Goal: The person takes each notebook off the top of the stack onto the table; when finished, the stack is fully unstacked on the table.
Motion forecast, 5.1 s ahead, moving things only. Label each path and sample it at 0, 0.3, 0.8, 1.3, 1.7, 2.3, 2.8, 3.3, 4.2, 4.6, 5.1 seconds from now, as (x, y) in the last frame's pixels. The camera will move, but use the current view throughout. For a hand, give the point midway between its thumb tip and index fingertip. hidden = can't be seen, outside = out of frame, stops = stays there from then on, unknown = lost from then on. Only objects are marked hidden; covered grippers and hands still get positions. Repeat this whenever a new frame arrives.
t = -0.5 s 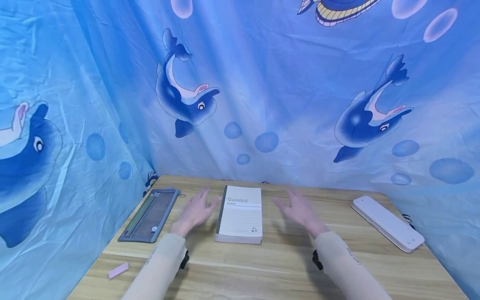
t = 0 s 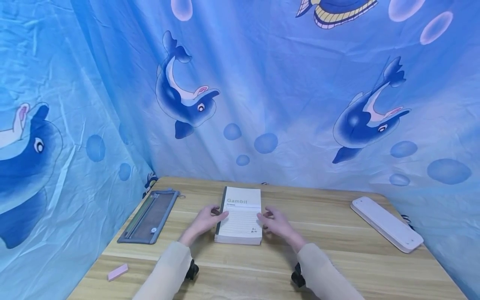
cream notebook with gray spine: (240, 212) (240, 212) (240, 212) (234, 211) (217, 208) (200, 209) (195, 217) stops
left hand: (218, 212) (218, 217) (216, 218) (210, 217) (192, 216) (175, 217) (170, 222) (170, 225) (169, 224) (181, 212) (216, 212)

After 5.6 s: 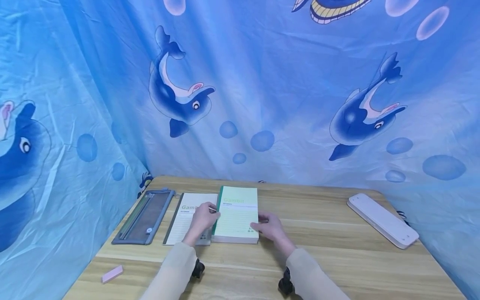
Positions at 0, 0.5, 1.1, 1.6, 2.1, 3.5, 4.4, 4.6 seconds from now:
light green notebook: (237, 212) (237, 212) (238, 213) (239, 213) (248, 211) (284, 215) (281, 220) (281, 220)
right hand: (250, 221) (250, 222) (252, 223) (254, 224) (262, 221) (300, 224) (298, 230) (298, 230)

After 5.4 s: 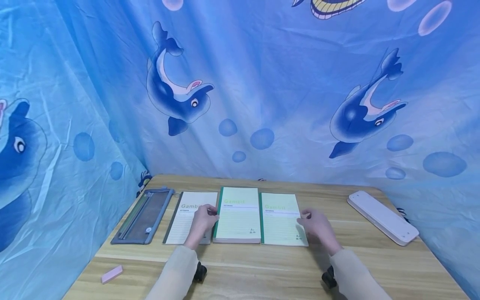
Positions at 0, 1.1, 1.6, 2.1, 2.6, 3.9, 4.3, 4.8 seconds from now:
light green notebook: (238, 213) (238, 213) (237, 214) (241, 214) (249, 213) (320, 208) (331, 216) (329, 220)
right hand: (298, 219) (251, 223) (251, 226) (255, 224) (265, 218) (340, 215) (352, 223) (350, 227)

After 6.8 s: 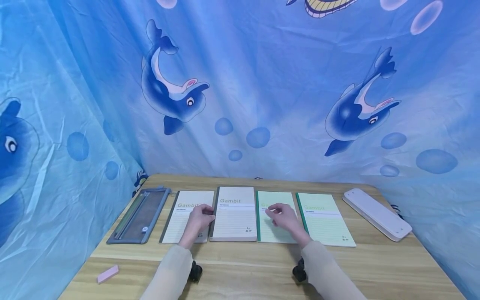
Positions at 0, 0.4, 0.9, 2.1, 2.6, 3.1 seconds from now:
cream notebook with gray spine: (235, 212) (235, 212) (234, 212) (241, 213) (252, 211) (274, 212)
right hand: (264, 212) (249, 220) (248, 222) (257, 221) (267, 217) (290, 218)

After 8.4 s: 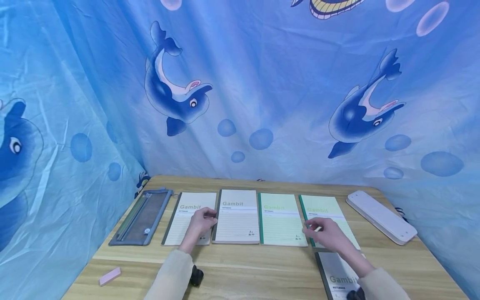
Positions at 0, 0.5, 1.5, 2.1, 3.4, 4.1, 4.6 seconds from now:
cream notebook with gray spine: (237, 216) (237, 216) (237, 216) (237, 215) (247, 215) (264, 215) (280, 226)
right hand: (301, 230) (273, 219) (249, 225) (249, 226) (260, 222) (279, 222) (296, 234)

